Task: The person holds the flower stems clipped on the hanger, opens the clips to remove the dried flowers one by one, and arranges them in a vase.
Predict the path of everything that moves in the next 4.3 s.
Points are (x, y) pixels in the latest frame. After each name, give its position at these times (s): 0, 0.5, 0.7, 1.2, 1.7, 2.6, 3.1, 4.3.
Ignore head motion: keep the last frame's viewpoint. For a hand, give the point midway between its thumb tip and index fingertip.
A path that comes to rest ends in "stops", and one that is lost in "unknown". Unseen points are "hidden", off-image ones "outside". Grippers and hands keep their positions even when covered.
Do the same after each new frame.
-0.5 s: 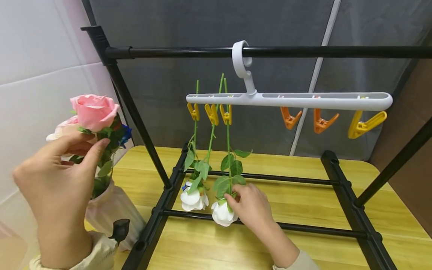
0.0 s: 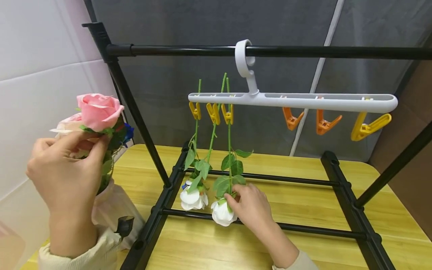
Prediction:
small pink rose: (101, 116) (86, 125) (94, 132) (100, 142) (97, 145) (100, 140) stops
left hand: (92, 136) (81, 141) (85, 150) (92, 160) (90, 162) (116, 169) (168, 148) (222, 118)

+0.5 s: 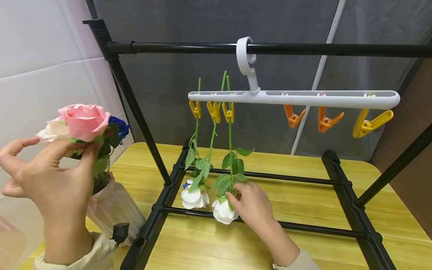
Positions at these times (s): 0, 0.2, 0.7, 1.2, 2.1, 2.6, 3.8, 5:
small pink rose: (86, 124) (94, 131) (101, 142) (97, 144) (100, 139) stops
white rose with leafy stem: (225, 207) (225, 207) (225, 205) (225, 205) (228, 206) (228, 208) (227, 212) (249, 209)
left hand: (81, 141) (85, 149) (92, 160) (91, 162) (117, 168) (169, 147) (222, 117) (220, 121)
right hand: (219, 193) (219, 193) (219, 192) (219, 193) (221, 191) (220, 193) (218, 197) (240, 191)

